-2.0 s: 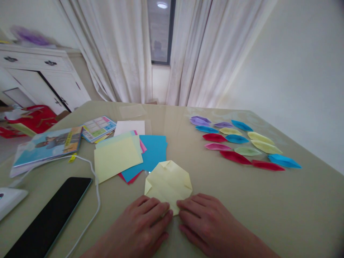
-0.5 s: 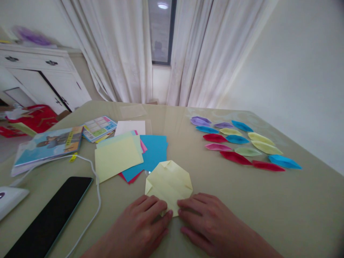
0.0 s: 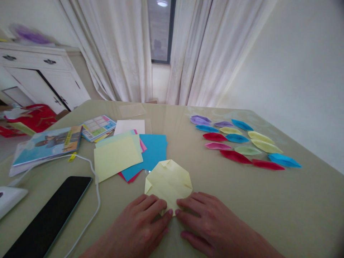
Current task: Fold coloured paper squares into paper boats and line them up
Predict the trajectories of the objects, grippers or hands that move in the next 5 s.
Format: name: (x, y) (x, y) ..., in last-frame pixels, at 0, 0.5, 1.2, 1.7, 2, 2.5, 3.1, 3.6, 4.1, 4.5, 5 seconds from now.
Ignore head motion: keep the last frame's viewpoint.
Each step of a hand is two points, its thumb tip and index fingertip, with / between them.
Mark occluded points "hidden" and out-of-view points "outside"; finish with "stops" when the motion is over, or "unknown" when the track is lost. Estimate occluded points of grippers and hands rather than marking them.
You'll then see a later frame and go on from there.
pale yellow folded paper: (169, 186) (168, 187) (168, 186) (168, 186) (168, 186) (168, 187) (168, 187) (169, 182) (170, 189) (171, 195) (174, 196)
left hand: (167, 222)/(174, 217) (166, 224)/(172, 218) (165, 230)/(170, 224) unknown
right hand: (183, 236)/(177, 219) (182, 238)/(175, 216) (175, 229)/(179, 225) (177, 230)/(180, 229) (176, 227)/(180, 226) (178, 223)/(182, 227) (176, 224)/(182, 223) (184, 202)/(183, 206) (184, 185)/(186, 189) (186, 188)/(184, 184) (185, 190)/(189, 196)

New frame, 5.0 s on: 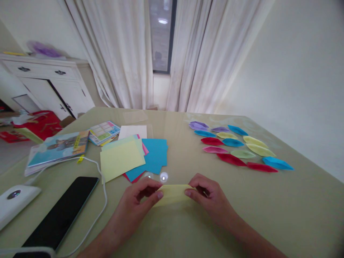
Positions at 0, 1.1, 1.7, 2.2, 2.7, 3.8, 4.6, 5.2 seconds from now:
pale yellow folded paper: (174, 194) (178, 202) (180, 208) (178, 216) (182, 192) (181, 183) (176, 194) (176, 192)
left hand: (163, 191)/(163, 192) (166, 202)/(164, 209) (179, 215)/(178, 223) (180, 216)/(180, 224) (171, 203)/(172, 211) (159, 197)/(159, 175) (153, 210)/(174, 203) (142, 215)/(170, 212)
right hand: (185, 188)/(188, 195) (191, 186)/(191, 198) (179, 211)/(173, 210) (190, 184)/(193, 204) (195, 178)/(190, 185) (195, 172)/(192, 178) (173, 231)/(172, 210) (170, 215)/(170, 212)

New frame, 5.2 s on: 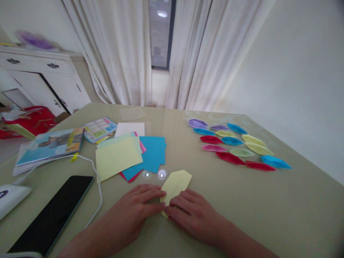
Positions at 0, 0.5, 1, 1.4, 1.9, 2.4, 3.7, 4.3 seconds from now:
left hand: (139, 215)/(168, 211) (140, 213)/(168, 209) (141, 218)/(170, 213) (141, 224)/(171, 216) (136, 224)/(167, 217) (137, 225)/(169, 218) (144, 228)/(169, 219) (150, 223)/(173, 215)
right hand: (168, 214)/(167, 211) (170, 213)/(170, 213) (173, 205)/(175, 206) (172, 205)/(175, 205) (173, 204)/(176, 204) (173, 202)/(176, 203) (174, 201)/(176, 203) (177, 200)/(174, 202)

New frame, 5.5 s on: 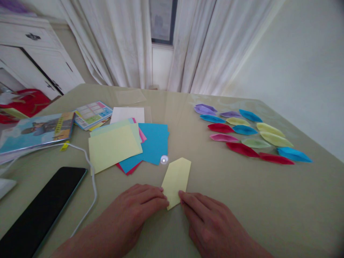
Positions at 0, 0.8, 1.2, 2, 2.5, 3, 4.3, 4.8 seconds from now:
pale yellow folded paper: (176, 183) (172, 197) (165, 185) (162, 185) stops
left hand: (141, 212)/(172, 205) (152, 210)/(161, 211) (156, 196)/(164, 191) (171, 212)/(169, 207) (170, 210)/(171, 206) (168, 208)/(172, 203) (165, 204)/(170, 207) (162, 206)/(171, 207)
right hand: (190, 213)/(178, 204) (191, 189)/(185, 187) (182, 210)/(174, 193) (175, 216)/(174, 206) (173, 215)/(177, 211) (174, 206)/(175, 205) (178, 212)/(173, 206) (181, 212)/(179, 210)

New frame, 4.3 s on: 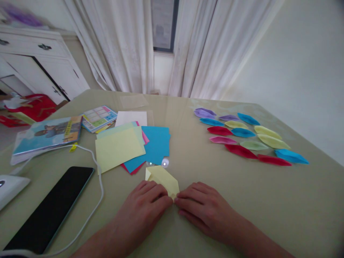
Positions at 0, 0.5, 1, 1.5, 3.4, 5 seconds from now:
right hand: (180, 210)/(175, 204) (183, 210)/(180, 209) (183, 208)/(183, 208) (183, 209)/(182, 209) (178, 217)/(172, 203) (185, 208)/(183, 211)

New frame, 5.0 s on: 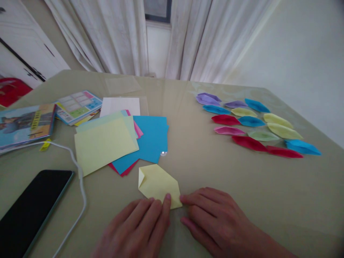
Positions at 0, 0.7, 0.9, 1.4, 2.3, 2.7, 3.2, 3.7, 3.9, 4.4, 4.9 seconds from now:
left hand: (162, 218)/(171, 203) (164, 202)/(167, 208) (163, 203)/(167, 207) (165, 202)/(166, 206) (166, 200)/(167, 206) (166, 199)/(167, 206) (163, 197)/(165, 205) (162, 203)/(165, 206) (163, 202)/(164, 204) (164, 200)/(165, 207) (163, 200)/(165, 204)
right hand: (187, 216)/(184, 216) (186, 211)/(179, 210) (187, 214)/(181, 210) (187, 222)/(183, 211) (185, 222)/(183, 211) (186, 222)/(184, 212) (183, 223)/(177, 208) (183, 224)/(174, 204) (183, 224)/(174, 203) (183, 222)/(174, 204) (184, 221)/(176, 204)

